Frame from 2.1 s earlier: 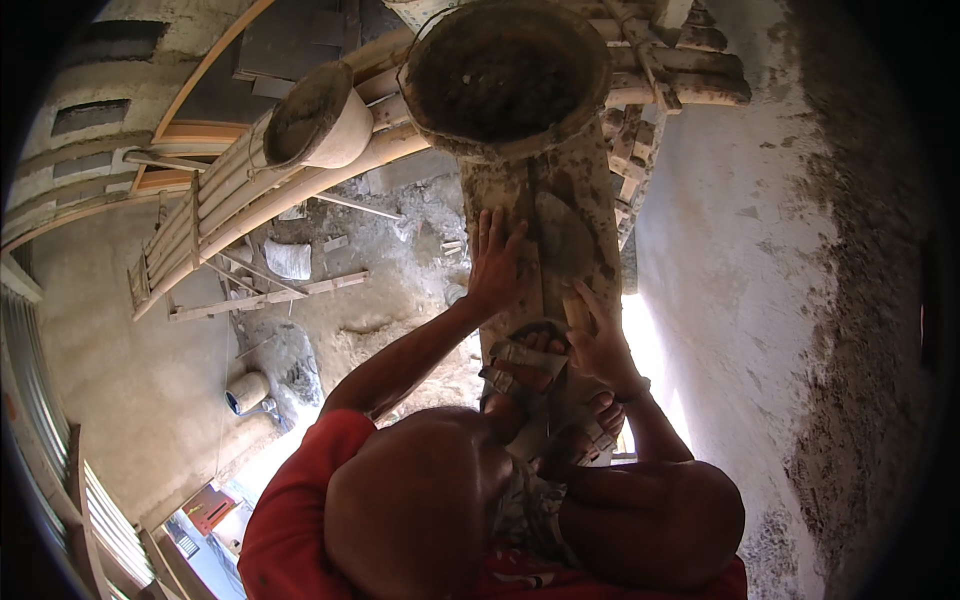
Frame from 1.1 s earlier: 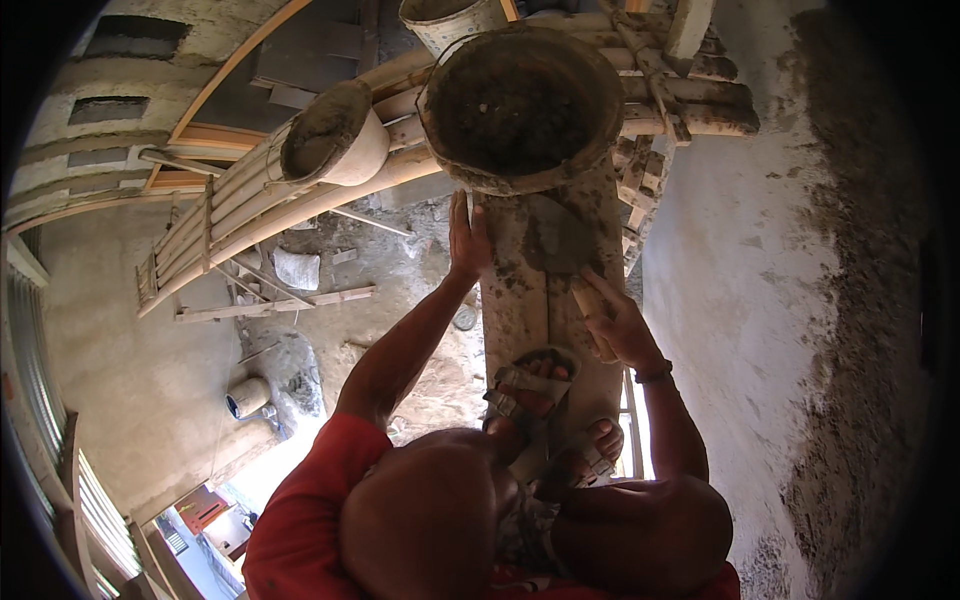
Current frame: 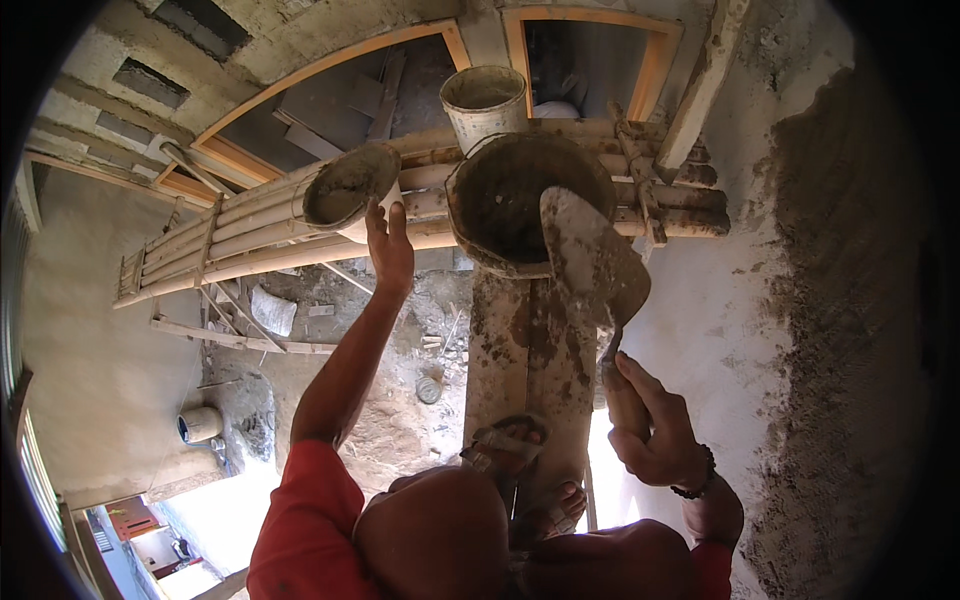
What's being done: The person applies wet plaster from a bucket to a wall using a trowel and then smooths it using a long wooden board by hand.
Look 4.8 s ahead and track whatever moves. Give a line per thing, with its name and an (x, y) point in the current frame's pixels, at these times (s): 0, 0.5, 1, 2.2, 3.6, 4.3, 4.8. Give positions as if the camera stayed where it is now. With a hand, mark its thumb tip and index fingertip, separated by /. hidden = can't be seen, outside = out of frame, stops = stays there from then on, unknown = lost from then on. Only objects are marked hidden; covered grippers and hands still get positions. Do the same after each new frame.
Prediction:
pointed trowel with wooden handle: (605, 297) (658, 207) (738, 389) (712, 394) (701, 423) (693, 425) (707, 419)
white water bucket: (485, 105) (482, 102) (489, 101) (413, 100) (419, 121) (415, 110) (448, 82)
left hand: (395, 206)/(377, 199) (470, 111)/(456, 123) (473, 113)/(478, 116) (362, 62)/(372, 54) (410, 57)/(409, 60) (393, 46)/(394, 49) (392, 69)/(397, 80)
right hand: (612, 430)/(618, 356) (675, 321)/(669, 258) (720, 471)/(734, 428) (696, 470)/(708, 428) (678, 493)/(691, 456) (672, 492)/(686, 457) (685, 489)/(704, 457)

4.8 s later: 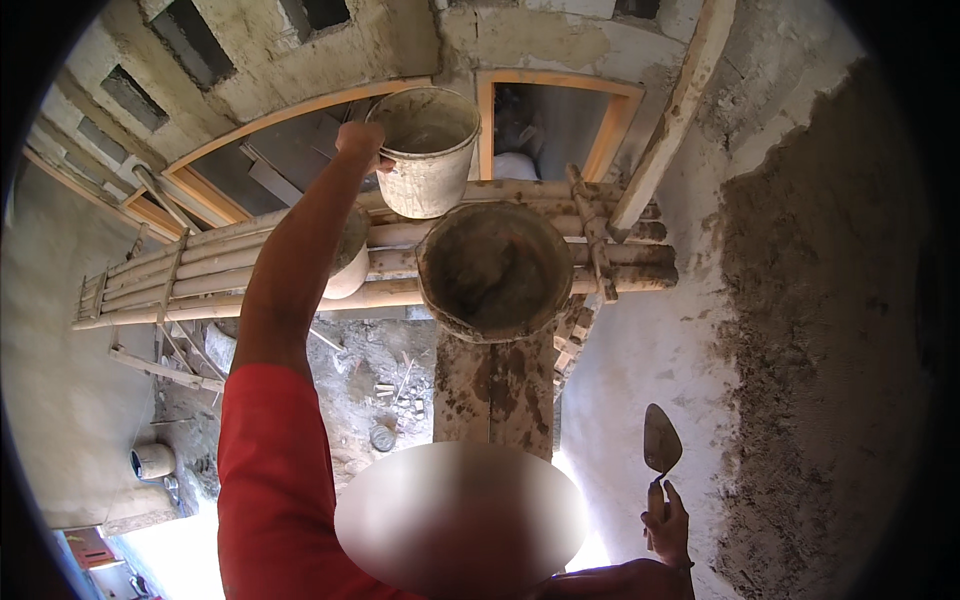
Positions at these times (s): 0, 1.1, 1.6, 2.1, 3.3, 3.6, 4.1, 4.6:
pointed trowel with wooden handle: (662, 454) (655, 445) (568, 281) (527, 328) hidden hidden hidden hidden
large dark mixing bucket: (494, 271) (494, 271) (490, 269) (510, 362) (525, 352) (556, 336) (563, 327) (555, 381)
white water bucket: (425, 148) (420, 186) stops
left hand: (373, 130)/(375, 141) (400, 178)/(395, 187) (460, 307)/(466, 305) (460, 384)/(466, 358) (454, 397)/(440, 365) (467, 391)/(449, 361) (471, 376)/(462, 352) (476, 389)/(462, 357)
right hand: (647, 517)/(662, 487) (652, 507)/(662, 481) (617, 349)/(612, 311) (551, 328)/(558, 335) (558, 396)/(563, 391) (534, 380)/(538, 370) (553, 372)/(563, 368) (571, 395)/(573, 391)

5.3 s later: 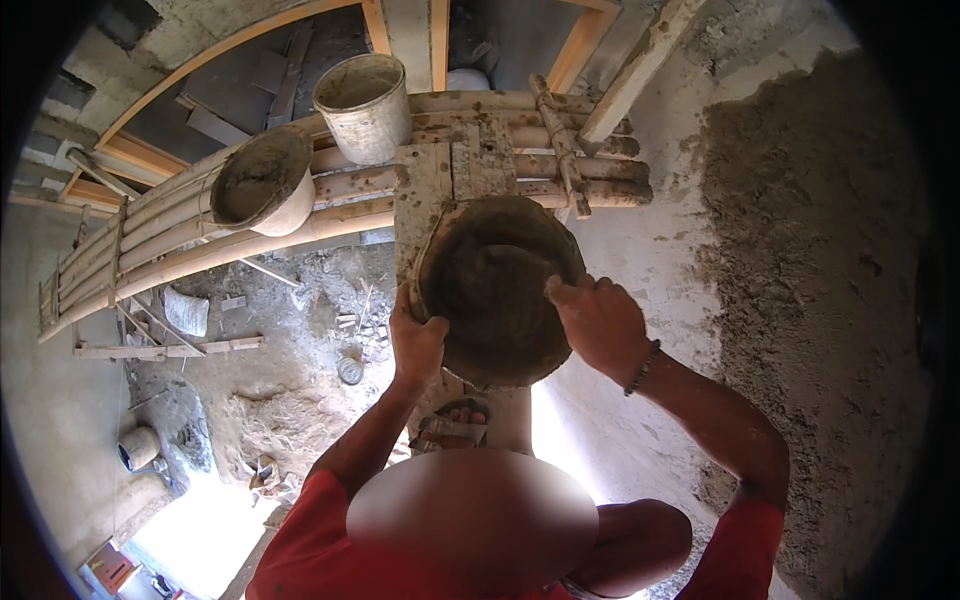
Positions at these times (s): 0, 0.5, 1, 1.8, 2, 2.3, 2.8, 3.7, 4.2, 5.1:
pointed trowel with wooden handle: (533, 267) (529, 335) (532, 272) (531, 265) (519, 295) (516, 292) (517, 309) (548, 297) (513, 302) (496, 302)
large dark mixing bucket: (498, 291) (509, 285) (526, 296) (516, 292) (528, 292) (509, 287) (526, 298) (506, 291) (489, 288) (482, 284)
left hand: (439, 320)/(431, 279) (442, 312)/(436, 269) (443, 318)/(436, 272) (438, 314)/(421, 264) (452, 311)/(429, 265) (437, 311)/(422, 259) (451, 323)/(433, 271) (447, 311)/(440, 269) (431, 301)/(417, 263) (423, 297)/(412, 262)
right hand: (568, 314)/(562, 291) (555, 357)/(558, 349) (544, 305)/(547, 298) (552, 302)/(558, 302) (525, 332)/(530, 317) (547, 322)/(553, 315) (550, 338)/(548, 334) (573, 311)/(572, 301) (542, 322)/(547, 323) (516, 336)/(521, 333)

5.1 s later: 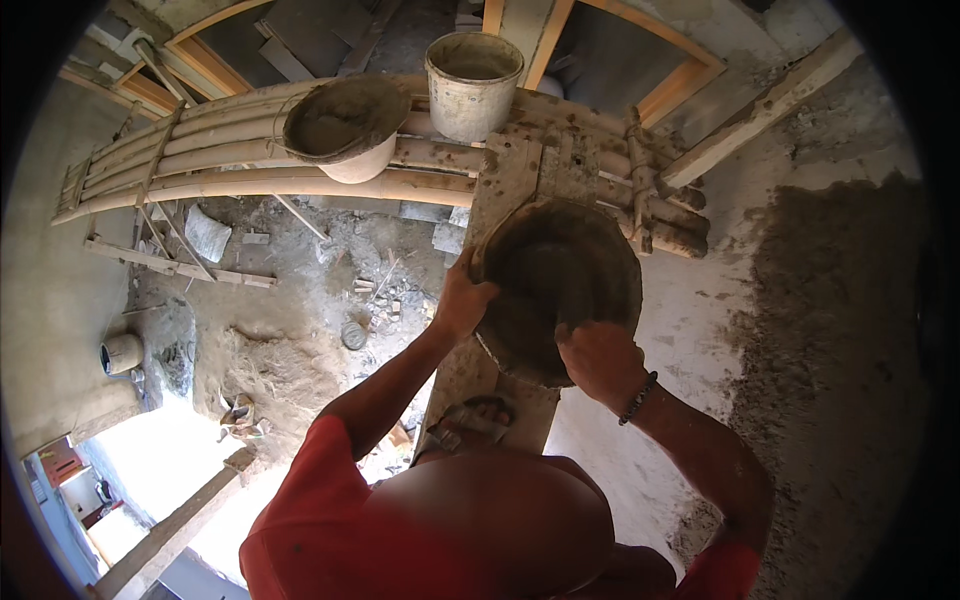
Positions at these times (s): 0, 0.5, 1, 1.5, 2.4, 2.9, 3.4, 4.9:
pointed trowel with wooden handle: (567, 312) (584, 282) (586, 305) (599, 313) (649, 258) (637, 337) (634, 362) (622, 184)
large dark mixing bucket: (558, 291) (557, 289) (555, 289) (555, 289) (547, 288) (556, 334) (553, 354) (556, 348)
pale bucket of mortar: (346, 126) (346, 126) (346, 126) (346, 122) (405, 171) (486, 169) (571, 160) (571, 157)
left hand: (493, 287)/(488, 249) (495, 285)/(494, 246) (383, 143)/(376, 161) (351, 137)/(353, 135) (358, 203)/(375, 195) (434, 191)/(446, 182) (529, 169)/(533, 168) (502, 344)/(497, 300)
right hand: (577, 350)/(582, 348) (607, 299)/(608, 301) (625, 352)/(626, 335) (636, 381)/(639, 346) (616, 312)/(632, 308) (607, 388)/(607, 385) (604, 406)/(608, 408) (640, 189)/(643, 182)

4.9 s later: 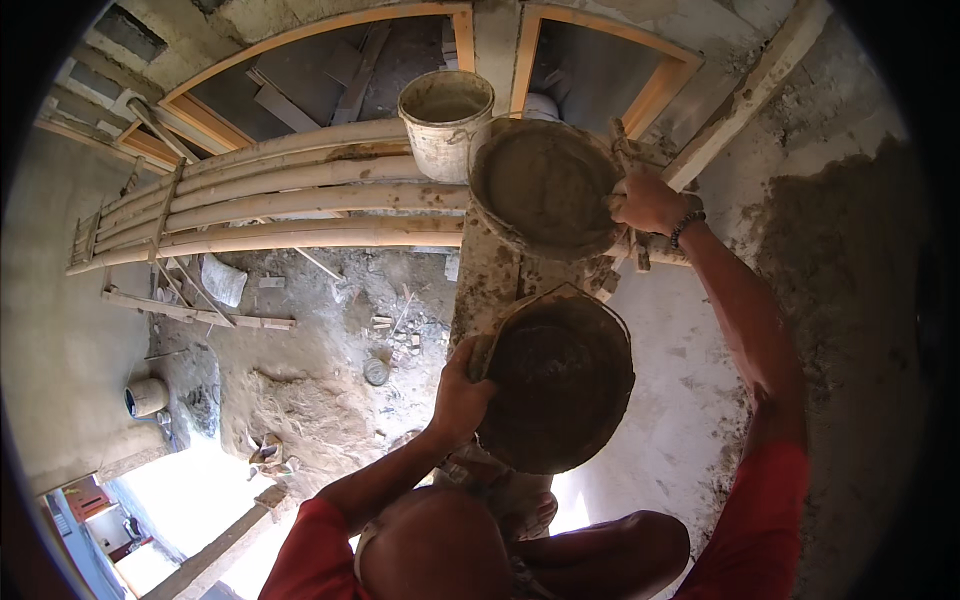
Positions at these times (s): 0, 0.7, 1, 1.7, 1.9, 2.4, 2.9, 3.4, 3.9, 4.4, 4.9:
pointed trowel with wooden handle: (603, 207) (584, 201) (587, 206) (618, 324) (587, 362) (571, 405) (587, 384) (615, 161) (569, 198) (565, 211) (578, 213)
left hand: (492, 384)/(486, 341) (499, 370)/(487, 326) (498, 365)/(489, 321) (491, 365)/(486, 317) (497, 368)/(489, 321) (498, 375)/(488, 327) (496, 372)/(488, 326) (487, 370)/(483, 324) stops
right hand: (621, 210)/(624, 201) (605, 225)/(608, 205) (613, 230)/(614, 214) (684, 372)/(675, 337) (638, 398)/(631, 369) (601, 430)/(592, 411) (615, 407)/(612, 396) (661, 195)/(651, 169) (605, 217)/(594, 197) (597, 226)/(588, 218) (615, 235)/(603, 221)

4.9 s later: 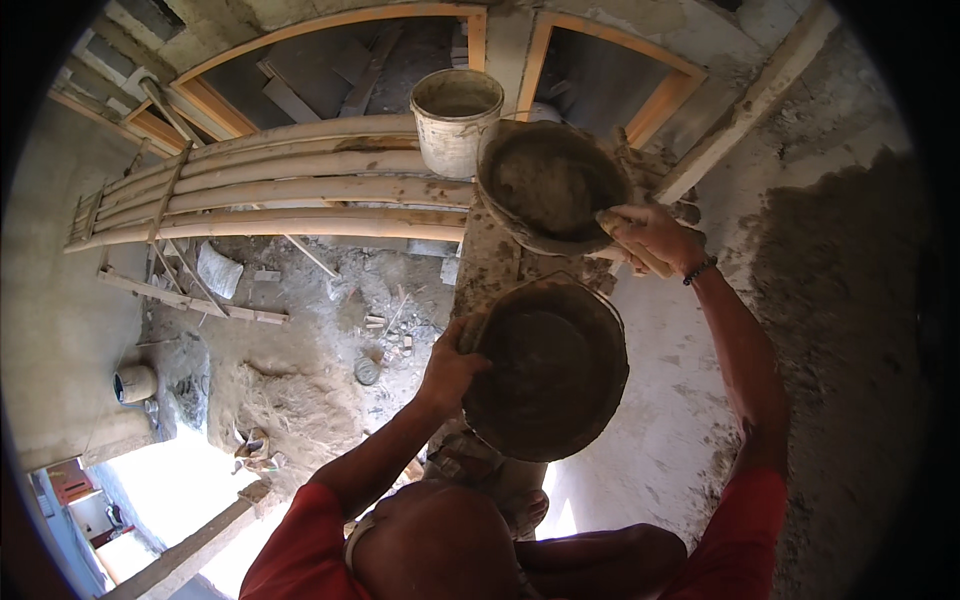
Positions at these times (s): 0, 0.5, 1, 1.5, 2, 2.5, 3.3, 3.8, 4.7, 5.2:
pointed trowel with wooden handle: (582, 210) (609, 269) (590, 369) (558, 392) (562, 381) hidden hidden hidden (541, 408) (566, 391)
large dark mixing bucket: (546, 369) (544, 370) (541, 370) (555, 376) (547, 371) (548, 367) (596, 342) (573, 350) (541, 378) (534, 381)
left hand: (487, 362)/(483, 319) (489, 358)/(487, 314) (487, 362)/(482, 318) (491, 378)/(490, 333) (495, 379)/(475, 336) (490, 367)/(487, 340) (519, 362)/(518, 347) (508, 346)/(506, 335) (450, 359)/(455, 325) (472, 364)/(464, 339)
right hand: (617, 232)/(606, 219) (689, 325)/(668, 292) (625, 397)/(614, 370) (576, 416)/(578, 410) (567, 425)/(568, 414) (569, 406)/(573, 396) (558, 390)/(565, 385) (557, 421)/(562, 415) (568, 442)/(572, 437) (576, 437)/(578, 431)

